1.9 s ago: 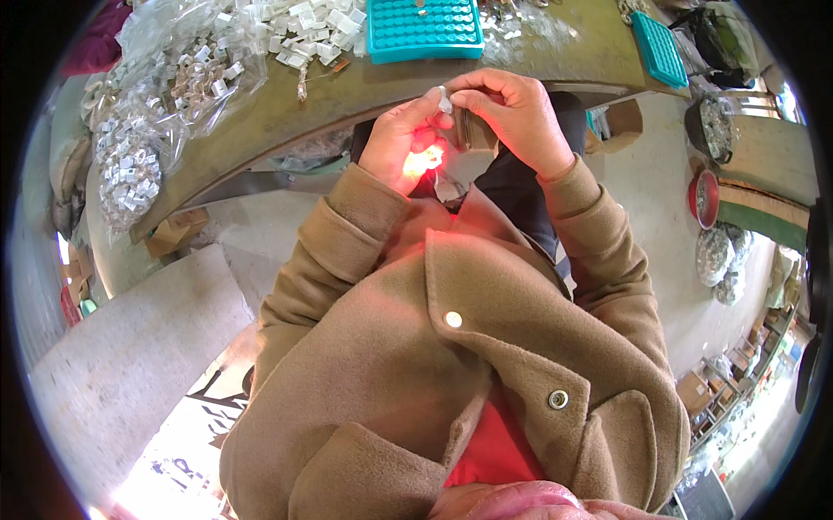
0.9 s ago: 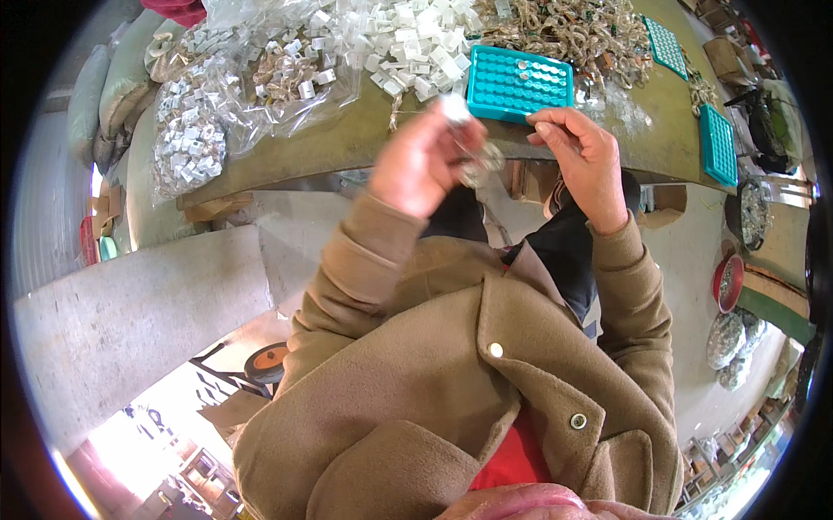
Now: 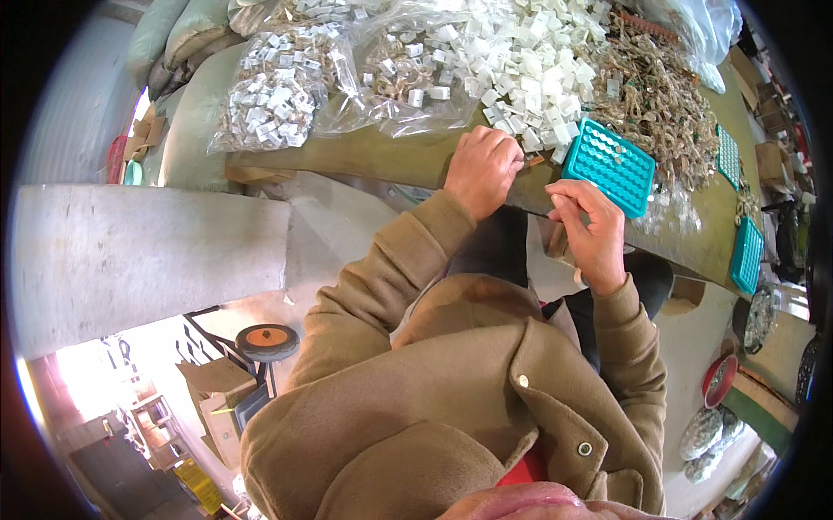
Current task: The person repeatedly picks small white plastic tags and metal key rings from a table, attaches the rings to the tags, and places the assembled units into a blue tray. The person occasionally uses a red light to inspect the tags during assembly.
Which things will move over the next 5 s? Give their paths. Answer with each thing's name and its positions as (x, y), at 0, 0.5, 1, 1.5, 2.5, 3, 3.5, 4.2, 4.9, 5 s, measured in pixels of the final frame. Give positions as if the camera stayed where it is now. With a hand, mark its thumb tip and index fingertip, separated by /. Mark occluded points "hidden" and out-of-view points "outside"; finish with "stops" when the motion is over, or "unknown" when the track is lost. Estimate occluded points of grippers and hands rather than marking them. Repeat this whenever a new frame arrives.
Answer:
coiled LED wire with green circuit board: (531, 186) (562, 216) (583, 212) (578, 209) (535, 243) (527, 250) (518, 246) (550, 249) stops
white hinged plastic battery case: hidden hidden hidden hidden (501, 144) (475, 144) (484, 136) (551, 184) (560, 185) (561, 184)
left hand: (521, 160)/(518, 157) (565, 194)/(566, 204) (576, 209)/(577, 207) (555, 205)/(556, 198) (500, 162)/(494, 143) (476, 156)/(470, 149) (492, 150)/(471, 152) (542, 201)/(546, 176) (547, 200)/(553, 178) (547, 201)/(553, 179)
right hand: (559, 196)/(555, 192) (581, 199)/(578, 182) (595, 206)/(591, 205) (596, 204)/(595, 204) (544, 215)/(547, 218) (539, 219)/(541, 219) (526, 209)/(527, 210) (563, 209)/(560, 208) stops

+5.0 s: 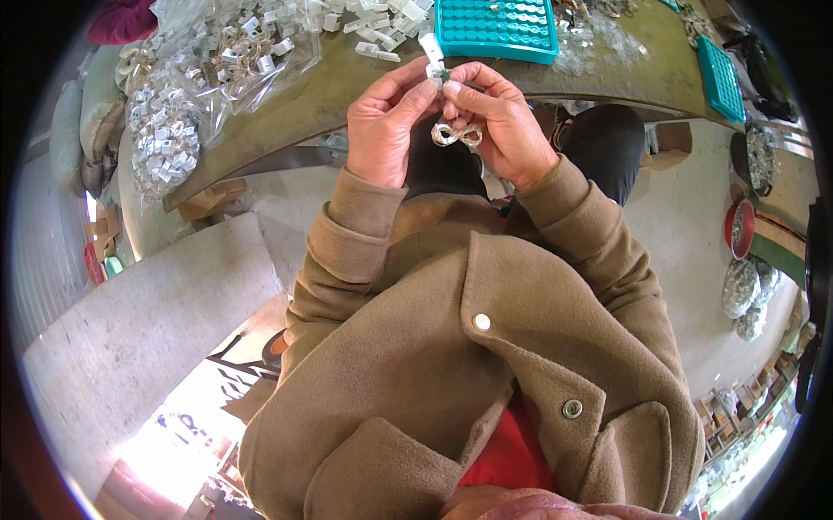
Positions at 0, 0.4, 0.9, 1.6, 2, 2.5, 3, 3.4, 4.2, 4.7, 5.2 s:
coiled LED wire with green circuit board: (456, 133) (472, 131) (484, 104) (485, 92) (499, 98) (490, 83) (486, 91) (485, 89) (490, 104) (520, 140) (524, 160)
white hinged plastic battery case: (435, 61) (446, 64) (418, 73) (448, 51) (461, 57) (459, 38) (461, 42) (462, 42) (465, 56) (494, 98) (516, 122)
left hand: (428, 86)/(429, 62) (446, 86)/(445, 70) (412, 79)/(426, 68) (442, 66)/(454, 57) (462, 67)/(471, 67) (448, 52)/(463, 47) (448, 56)/(461, 50) (458, 66)/(460, 50) (465, 79)/(470, 67) (494, 104)/(502, 112) (515, 133)/(515, 135)
right hand: (453, 83)/(451, 83) (456, 82)/(455, 84) (463, 94)/(457, 77) (536, 41)/(536, 34) (498, 8)/(505, 4) outside (480, 39)/(488, 28) (478, 57)/(479, 49) (488, 79)/(481, 66) (530, 52)/(532, 42) (520, 52)/(523, 44)

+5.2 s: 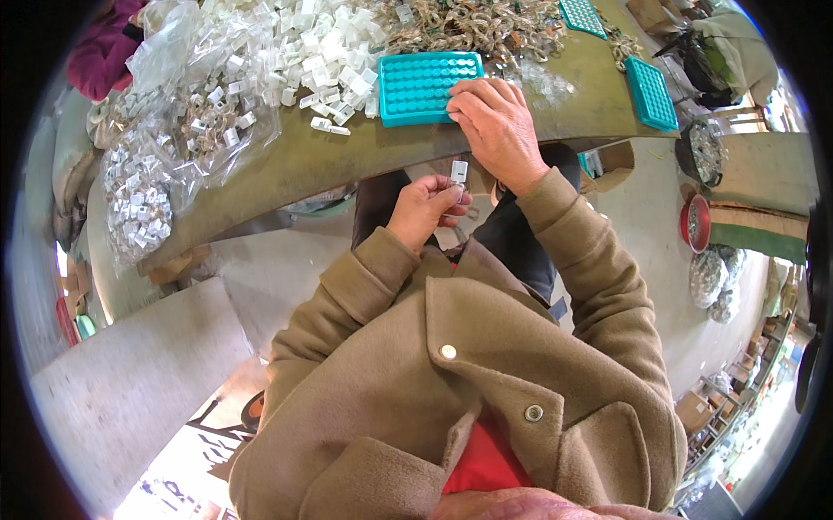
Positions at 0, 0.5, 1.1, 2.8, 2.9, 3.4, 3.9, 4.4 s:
coiled LED wire with green circuit board: (469, 212) (466, 211) (472, 217) (462, 191) (462, 192) (459, 191) (460, 196) (461, 201)
white hinged plastic battery case: (458, 178) (447, 181) (457, 182) (445, 140) (445, 141) (457, 143) (462, 155) (456, 163)
nearly empty teal battery tray: (431, 84) (445, 33) (649, 82) (652, 94) stops
left hand: (458, 188)/(459, 189) (446, 186)/(448, 187) (455, 191)/(457, 192) (441, 160)/(451, 153) (442, 161)/(451, 153) (446, 164)/(451, 147) (442, 159)/(459, 159) (437, 154)/(455, 164)
right hand: (456, 114)/(458, 107) (484, 61)/(490, 56) (644, 92)/(655, 96) (458, 150)/(457, 139) (458, 151)/(456, 141) (459, 154)/(468, 140) (461, 150)/(452, 159) (462, 183)/(449, 148)

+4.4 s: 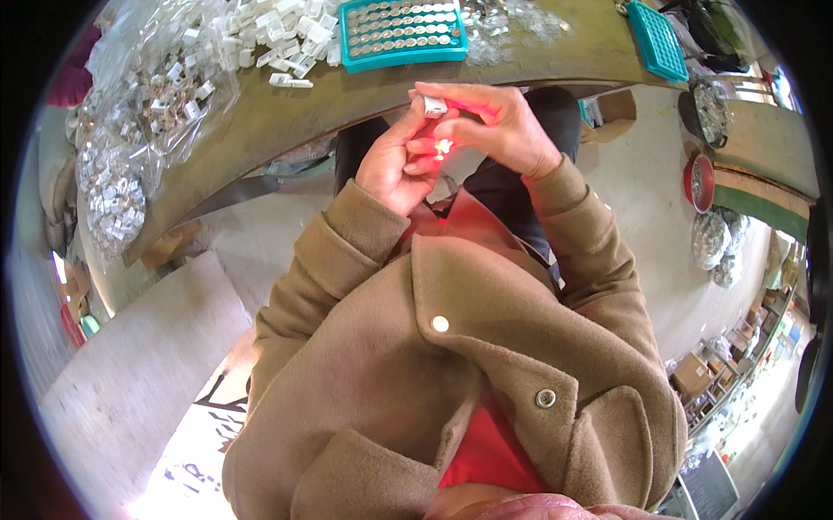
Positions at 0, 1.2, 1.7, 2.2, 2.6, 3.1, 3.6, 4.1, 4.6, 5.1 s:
coiled LED wire with green circuit board: (442, 148) (459, 152) (479, 151) (472, 151) (453, 162) (468, 177) (475, 174) (474, 174) (467, 180) (399, 165)
white hinged plastic battery case: (433, 107) (469, 106) (484, 93) (473, 102) (461, 107) (486, 139) (491, 140) (488, 136) (491, 129) (387, 110)
nearly empty teal battery tray: (659, 40) (659, 40) (659, 40) (659, 40) (659, 40) (656, 34) (671, 70) (657, 110) (613, 102) hidden
stack of empty teal trays: (656, 45) (656, 45) (656, 45) (656, 45) (656, 45) (651, 38) (665, 71) (654, 112) (610, 104) hidden
left hand: (411, 98)/(433, 108) (458, 101)/(480, 108) (462, 88)/(490, 94) (463, 95)/(476, 108) (448, 101)/(465, 108) (482, 131)/(485, 141) (485, 133)/(488, 142) (479, 128)/(487, 137) (481, 118)/(499, 128) (391, 110)/(401, 100)
right hand: (441, 127)/(424, 90) (509, 89)/(509, 80) (505, 84)/(497, 79) (492, 101)/(491, 94) (477, 106)/(474, 98) (630, 42)/(660, 28) (657, 86)/(687, 77) (674, 119)/(660, 126) (665, 98)/(664, 87) outside

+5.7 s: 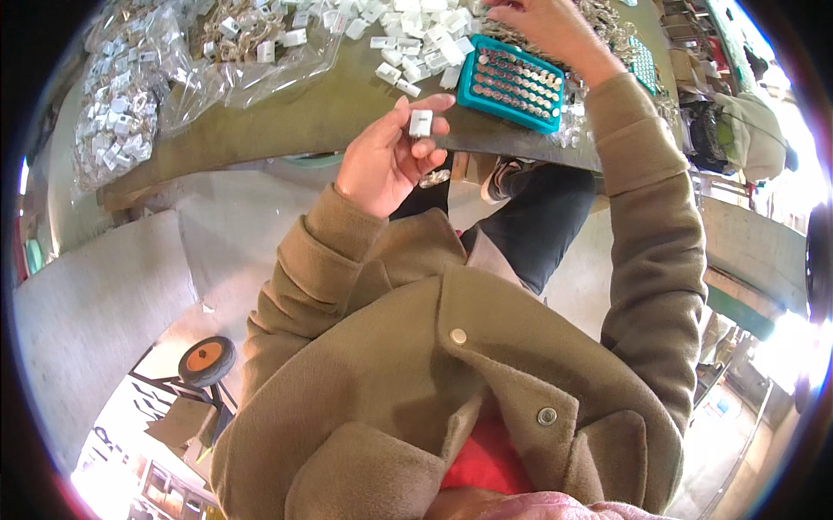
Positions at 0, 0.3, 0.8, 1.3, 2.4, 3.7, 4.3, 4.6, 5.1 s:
coiled LED wire with green circuit board: (433, 177) (432, 167) (441, 158) (455, 198) (292, 99) (444, 175) (438, 180) (441, 180) (452, 189)
white hinged plastic battery case: (420, 123) (417, 116) (422, 122) hidden hidden (418, 146) (423, 153) (426, 156) (429, 161)
coiled LED wire with green circuit board: hidden hidden (452, 110) (458, 153) (475, 180) (481, 190) (476, 191) (488, 170) (461, 198)
white hinged plastic battery case: (397, 79) (397, 79) (397, 79) (397, 79) (389, 83) (472, 111) (477, 120) (466, 123) (474, 122)
left hand: (405, 101)/(446, 100) (402, 94)/(435, 92) (443, 76)/(451, 75) (469, 119)/(473, 121) (378, 84)/(376, 69) (463, 133)/(460, 103) (468, 134)/(460, 122) (455, 123)/(460, 117) (447, 116)/(460, 117)
right hand: (496, 14)/(495, 6) outside (456, 63)/(450, 49) (505, 107)/(500, 84) (479, 146)/(483, 144) (491, 143)/(484, 141) (481, 149)/(476, 145) (486, 154)/(490, 138) (505, 153)/(514, 149)

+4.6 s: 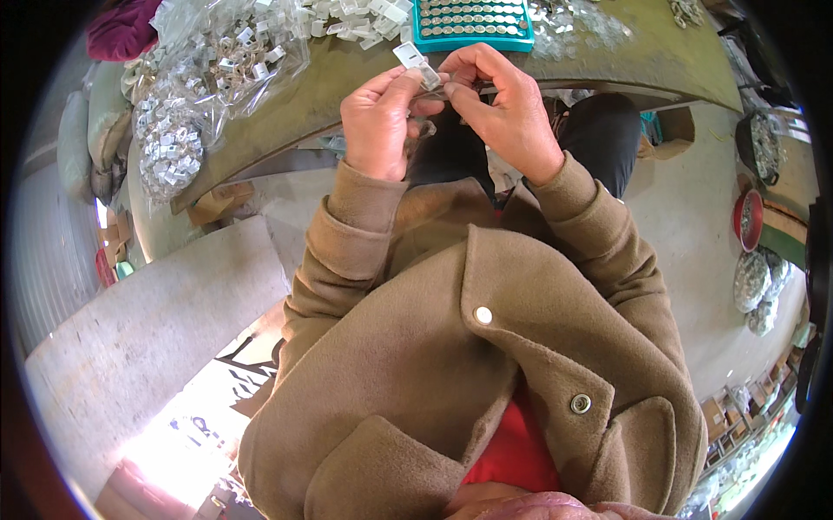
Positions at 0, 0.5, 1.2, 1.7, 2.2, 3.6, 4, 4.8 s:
coiled LED wire with green circuit board: (424, 127) (442, 134) (464, 144) (467, 133) (469, 135) (474, 124) (473, 133) (474, 136)
white hinged plastic battery case: (402, 109) (412, 113) (455, 113) (455, 101) stops
coiled LED wire with green circuit board: (466, 104) (447, 139) (505, 99) (504, 85) stops
white hinged plastic battery case: (418, 66) (429, 64) (471, 68) (475, 52) (476, 55) (481, 50) (479, 48) (474, 49)
left hand: (413, 70)/(426, 65) (412, 68)/(431, 65) (469, 83)/(480, 76) (470, 69)/(479, 61) (471, 71)/(479, 64) (471, 59)/(482, 60) (466, 56)/(478, 57) (461, 58)/(474, 59)
right hand: (452, 88)/(447, 71) (474, 81)/(476, 73) (515, 30)/(516, 23) (512, 30)/(507, 27) (517, 23)/(510, 18) (526, 33)/(523, 25) (530, 26)/(530, 19) (523, 24)/(521, 15)

